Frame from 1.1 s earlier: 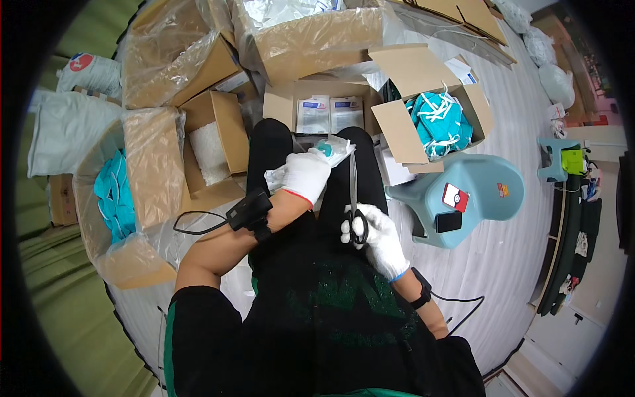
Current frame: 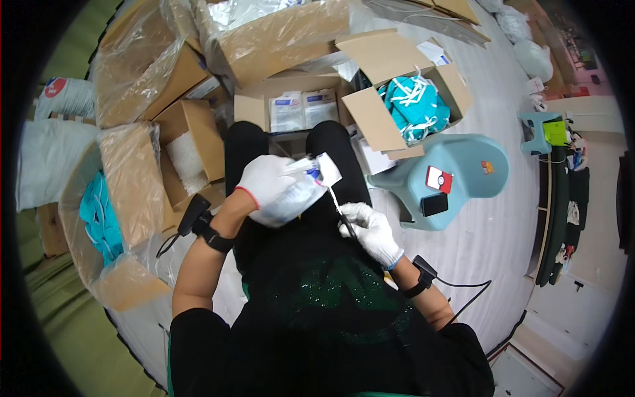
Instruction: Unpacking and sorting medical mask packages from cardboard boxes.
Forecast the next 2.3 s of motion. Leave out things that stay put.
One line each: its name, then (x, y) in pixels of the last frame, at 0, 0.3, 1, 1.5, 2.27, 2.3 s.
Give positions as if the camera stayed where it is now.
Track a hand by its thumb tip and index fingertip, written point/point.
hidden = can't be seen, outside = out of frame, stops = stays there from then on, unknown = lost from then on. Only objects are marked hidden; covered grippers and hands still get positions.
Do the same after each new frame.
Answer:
white mask package with blue label: (297, 192) (295, 181) (309, 192) (326, 190) (420, 120) (420, 118)
black-handled scissors: (340, 212) (344, 198) (400, 114) (400, 114) hidden hidden
left hand: (296, 177)/(294, 170) (286, 170)/(280, 167) (310, 176)/(308, 169) (339, 162)/(330, 158) (395, 73)/(399, 88) (396, 74)/(399, 89)
right hand: (344, 224)/(341, 210) (360, 219)/(349, 203) (352, 143)/(350, 121) (338, 136)/(340, 138) (475, 143)/(433, 136) (471, 144)/(436, 142)

